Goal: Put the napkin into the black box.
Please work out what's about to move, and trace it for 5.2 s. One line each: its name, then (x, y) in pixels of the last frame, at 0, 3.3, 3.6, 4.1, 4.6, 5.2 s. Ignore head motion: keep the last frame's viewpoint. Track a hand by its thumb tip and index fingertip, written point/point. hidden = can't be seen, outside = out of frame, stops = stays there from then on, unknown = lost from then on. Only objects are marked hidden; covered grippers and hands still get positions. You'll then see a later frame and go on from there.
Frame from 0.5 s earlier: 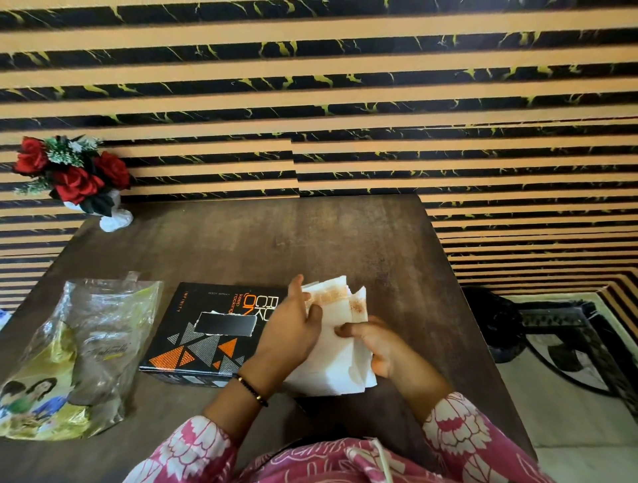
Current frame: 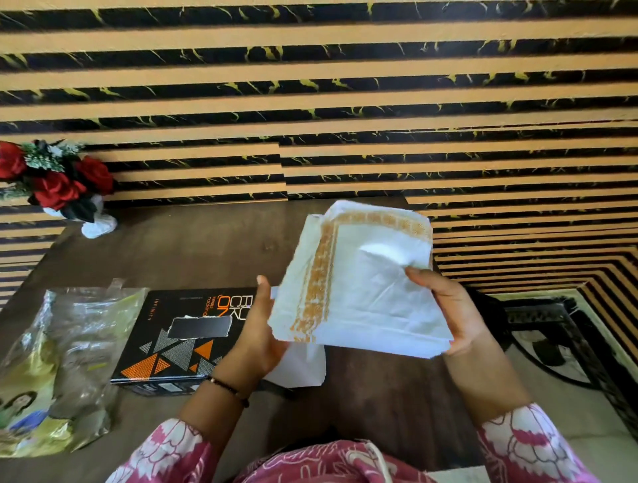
stack of white napkins with orange border: (361, 279) (354, 335) (364, 329) (357, 324) (352, 333) (331, 344)
left hand: (282, 289)/(313, 290) (302, 294)/(325, 311) (336, 314)/(344, 313) (326, 329)/(325, 296) (320, 324)/(315, 291) (245, 314)/(239, 289)
right hand: (407, 282)/(380, 270) (382, 302)/(360, 311) (387, 318)/(372, 318) (394, 336)/(370, 315) (378, 339)/(375, 308) (355, 318)/(341, 321)

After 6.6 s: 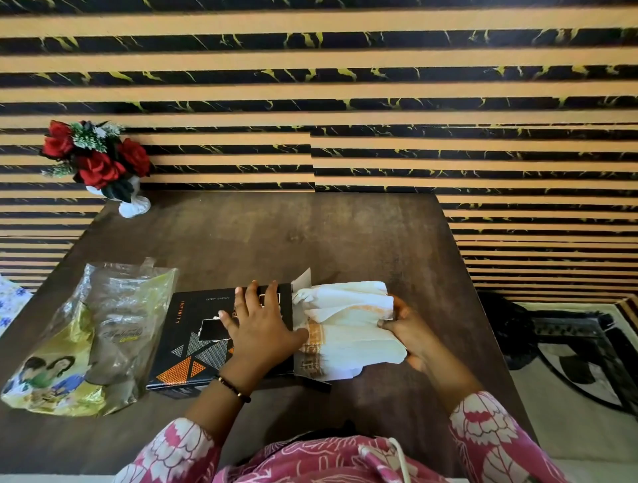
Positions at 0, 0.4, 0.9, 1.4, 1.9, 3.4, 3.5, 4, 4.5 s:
stack of white napkins with orange border: (347, 329) (346, 327) (346, 346) (343, 330) (335, 332) (320, 331) (317, 332) hidden hidden
black box with orange triangles: (221, 337) (220, 338) (221, 338) (222, 338) (222, 341) (219, 338) (218, 337) (213, 330) (201, 321)
left hand: (307, 325)/(273, 276) (303, 340)/(271, 277) (308, 327)/(278, 284) (302, 327)/(276, 283) (301, 328)/(277, 283) (265, 317)/(256, 286) (265, 317)/(257, 287) (258, 320)/(255, 284) (257, 315)/(261, 281)
right hand: (377, 324)/(371, 297) (376, 323)/(375, 296) (375, 337)/(364, 327) (368, 331)/(365, 311) (356, 334)/(353, 316) (342, 326)/(344, 328) (340, 326)/(338, 329) (316, 328)/(302, 329) (306, 338)/(292, 331)

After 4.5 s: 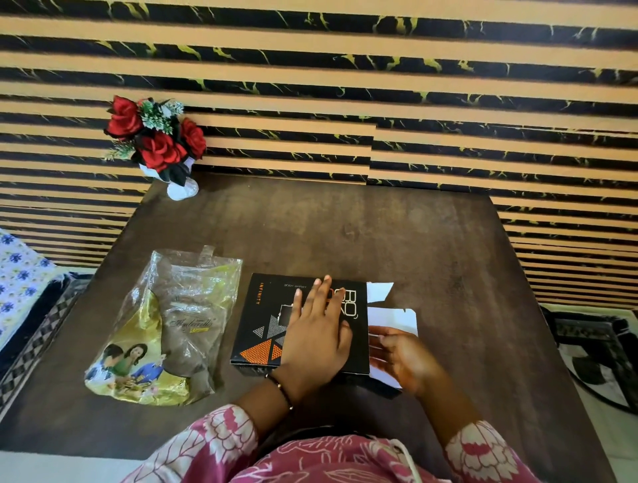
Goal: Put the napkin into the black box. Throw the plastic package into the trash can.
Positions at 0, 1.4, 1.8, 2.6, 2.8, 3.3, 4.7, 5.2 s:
black box with orange triangles: (301, 326) (302, 323) (305, 324) (301, 324) (298, 323) (314, 276) (321, 187) (321, 187)
clear and gold plastic package: (169, 327) (169, 327) (169, 327) (169, 327) (169, 327) (169, 327) (170, 321) (257, 317)
left hand: (347, 319)/(341, 282) (381, 357)/(379, 308) (373, 325)/(369, 286) (367, 319)/(362, 282) (333, 326)/(330, 287) (301, 274)/(296, 253) (257, 322)/(242, 287) (321, 290)/(311, 246)
right hand: (378, 340)/(362, 332) (408, 346)/(405, 335) (374, 336)/(379, 313) (358, 339)/(364, 314) (338, 340)/(352, 300) (323, 329)/(330, 277) (316, 351)/(319, 320) (354, 344)/(359, 317)

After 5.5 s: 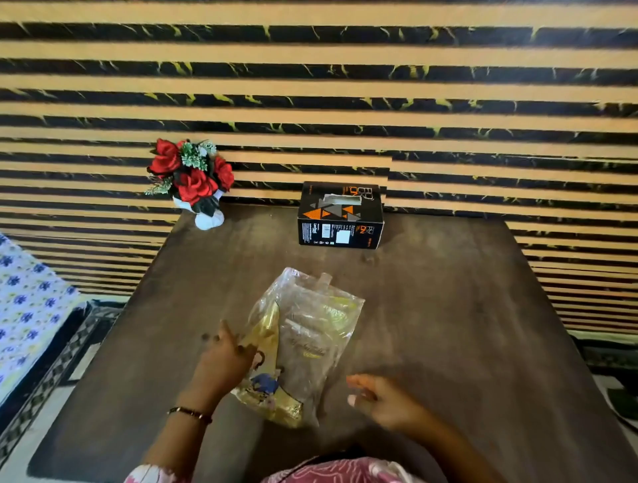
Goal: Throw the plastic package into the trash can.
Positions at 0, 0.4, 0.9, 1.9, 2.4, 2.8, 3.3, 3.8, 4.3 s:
clear and gold plastic package: (297, 344) (324, 337) (352, 329) (347, 364) (365, 423) outside outside outside outside
left hand: (256, 344)/(225, 320) (339, 410)/(315, 344) (340, 373)/(345, 354) (330, 403)/(336, 387) (363, 446)/(371, 383) outside outside outside outside
right hand: (349, 397)/(346, 378) (345, 408)/(325, 375) (337, 378)/(343, 341) (339, 389)/(335, 367) (374, 430)/(380, 435) outside outside outside outside

